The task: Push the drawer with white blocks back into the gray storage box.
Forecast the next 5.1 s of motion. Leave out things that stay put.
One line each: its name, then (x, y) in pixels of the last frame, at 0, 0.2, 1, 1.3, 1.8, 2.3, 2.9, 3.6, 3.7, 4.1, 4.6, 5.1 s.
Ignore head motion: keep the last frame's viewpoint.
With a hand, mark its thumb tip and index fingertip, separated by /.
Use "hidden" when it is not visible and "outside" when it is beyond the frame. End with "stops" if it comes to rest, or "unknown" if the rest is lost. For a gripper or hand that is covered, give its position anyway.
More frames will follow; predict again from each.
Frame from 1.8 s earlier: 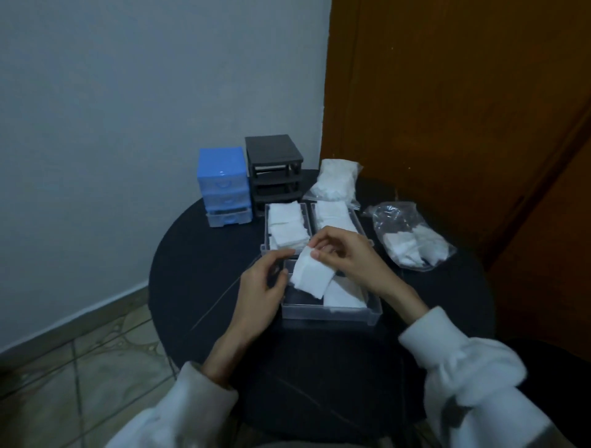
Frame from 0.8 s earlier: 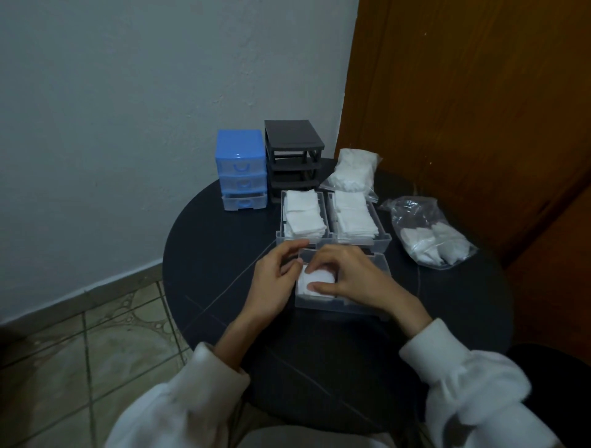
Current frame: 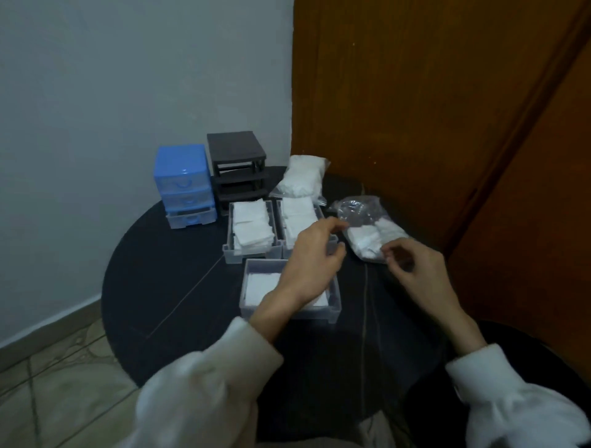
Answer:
stack of white cotton pads: hidden hidden hidden hidden (394, 245) (400, 245) (404, 247) (416, 244) (419, 243) (425, 234) (318, 269) (298, 292)
left hand: (342, 241)/(348, 222) (374, 250)/(371, 225) (356, 243)/(368, 237) (376, 252)/(372, 237) (372, 261)/(374, 237) (385, 253)/(376, 239) (377, 257)/(376, 241) (374, 260)/(374, 240) (375, 259)/(375, 238) (374, 255)/(375, 230) (274, 258)/(286, 246) (273, 262)/(282, 251)
right hand: (386, 261)/(379, 250) (386, 260)/(382, 242) (385, 253)/(384, 249) (385, 257)/(383, 249) (388, 255)/(384, 250) (391, 255)/(390, 254) (395, 254)/(392, 252) (408, 244)/(405, 247) (414, 240)/(408, 244) (420, 226)/(422, 219) (324, 250)/(318, 248) (309, 270)/(298, 273)

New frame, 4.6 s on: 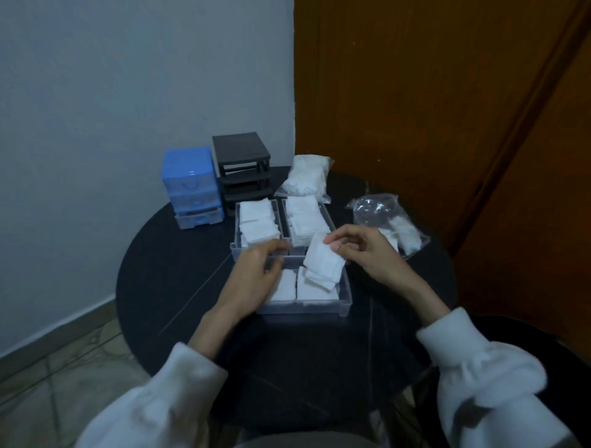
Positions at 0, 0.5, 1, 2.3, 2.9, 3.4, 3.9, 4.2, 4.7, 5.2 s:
stack of white cotton pads: (324, 260) (313, 284) (311, 283) (317, 277) stops
stack of white cotton pads: (389, 239) (389, 239) (389, 239) (389, 261) (404, 249) (388, 244) (375, 237) (373, 240) (309, 253) (276, 278)
left hand: (282, 254)/(293, 243) (281, 258)/(289, 247) (280, 255)/(289, 248) (373, 248)/(385, 234) (377, 247)/(390, 238) (382, 229)/(386, 228) (363, 218)/(368, 221) (360, 224)/(369, 223) (268, 247)/(280, 241) (276, 304)/(263, 252)
right hand: (330, 246)/(324, 243) (316, 266)/(305, 269) (310, 291)/(302, 283) (390, 278)/(381, 247) (413, 253)/(407, 244) (404, 237)/(401, 227) (387, 235)/(384, 233) (373, 229)/(373, 224) (309, 237)/(314, 232) (275, 262)/(271, 257)

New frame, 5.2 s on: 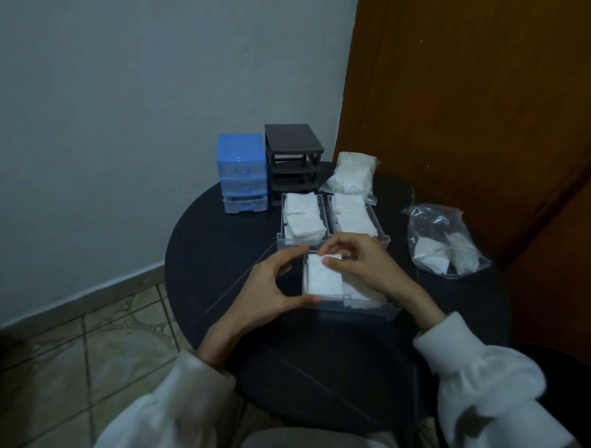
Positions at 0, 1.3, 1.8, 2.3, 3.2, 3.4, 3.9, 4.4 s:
stack of white cotton pads: (431, 255) (431, 255) (431, 255) (431, 256) (444, 259) (451, 258) (414, 252) (364, 278)
left hand: (324, 301)/(312, 246) (356, 256)/(348, 224) (434, 258)/(436, 233) (414, 253)/(433, 250) (413, 260)/(433, 245) (417, 261)/(441, 244) (373, 253)/(383, 243) (355, 305)/(347, 250)
right hand: (323, 258)/(319, 253) (383, 255)/(375, 252) (448, 277)/(440, 261) (430, 265)/(430, 251) (452, 261)/(451, 252) (470, 249)/(466, 250) (425, 247)/(428, 242) (370, 263)/(364, 259)

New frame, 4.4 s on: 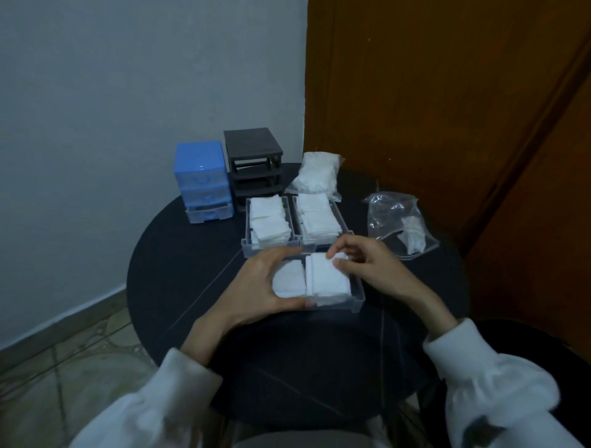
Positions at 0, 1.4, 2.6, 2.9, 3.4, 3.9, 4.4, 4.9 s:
clear zip bag: (400, 224) (400, 224) (398, 224) (399, 224) (405, 228) (404, 227) (411, 229) (410, 229)
stack of white cotton pads: (414, 233) (414, 233) (420, 236) (416, 238) (415, 246) (416, 247) (425, 251) (426, 250)
left hand: (318, 303)/(309, 250) (315, 299)/(304, 247) (405, 233)/(414, 219) (400, 233)/(411, 221) (403, 245)/(410, 231) (409, 261)/(412, 233) (427, 268)/(422, 240) (407, 258)/(418, 240)
right hand: (332, 260)/(326, 256) (311, 297)/(304, 259) (425, 249)/(432, 237) (420, 244)/(431, 238) (413, 262)/(411, 250) (426, 253)/(423, 253) (439, 245)/(437, 248) (442, 247)/(440, 248)

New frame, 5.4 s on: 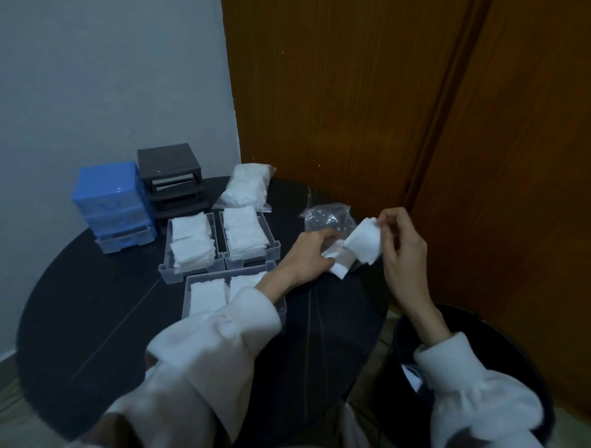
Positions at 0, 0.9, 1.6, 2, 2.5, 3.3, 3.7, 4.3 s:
clear zip bag: (330, 231) (322, 240) (322, 240) (322, 240) (322, 240) (335, 233) stops
stack of white cotton pads: (365, 240) (210, 290) (199, 301) (202, 298) stops
thin stack of white cotton pads: (340, 261) (340, 261) (340, 261) (340, 261) (340, 261) (335, 263) (336, 269) (354, 253)
thin stack of white cotton pads: hidden (325, 256) (325, 256) (325, 256) (325, 256) (336, 260) (339, 268) (359, 249)
left hand: (331, 260)/(339, 232) (188, 296)/(196, 269) (187, 300)/(189, 266) (187, 300)/(190, 269) (178, 286)/(189, 261) (325, 261)/(332, 247) (315, 265)/(329, 255) (316, 264)/(328, 246)
right hand: (382, 224)/(375, 224) (216, 270)/(199, 266) (197, 279)/(187, 270) (188, 333)/(195, 302) (194, 299)/(186, 273) (331, 276)/(334, 250) (336, 274)/(329, 253) (345, 254)/(350, 249)

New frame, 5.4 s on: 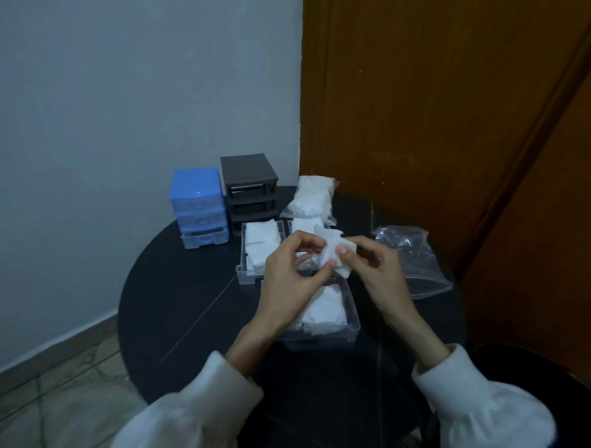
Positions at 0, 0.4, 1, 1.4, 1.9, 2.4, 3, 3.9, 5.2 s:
clear plastic drawer: (315, 314) (315, 314) (315, 314) (315, 314) (315, 314) (315, 314) (315, 314) (315, 314) (283, 210)
thin stack of white cotton pads: (331, 249) (318, 253) (272, 255) (284, 301) (282, 306) (293, 310) (293, 308) (293, 308) (265, 201)
thin stack of white cotton pads: (341, 253) (328, 256) (323, 259) (320, 266) (331, 272) (327, 296) (321, 305) (321, 305) (289, 214)
left hand: (336, 258)/(326, 248) (317, 255)/(315, 249) (260, 246)/(270, 241) (281, 285)/(292, 282) (277, 295)/(290, 282) (302, 297)/(317, 294) (288, 287)/(299, 273) (291, 304)/(297, 275) (253, 175)/(263, 162)
right hand: (337, 249)/(329, 247) (318, 257)/(320, 244) (333, 252)/(331, 237) (328, 258)/(325, 241) (334, 256)/(328, 247) (318, 279)/(309, 271) (318, 294)/(308, 268) (315, 320)/(306, 281) (268, 218)/(272, 185)

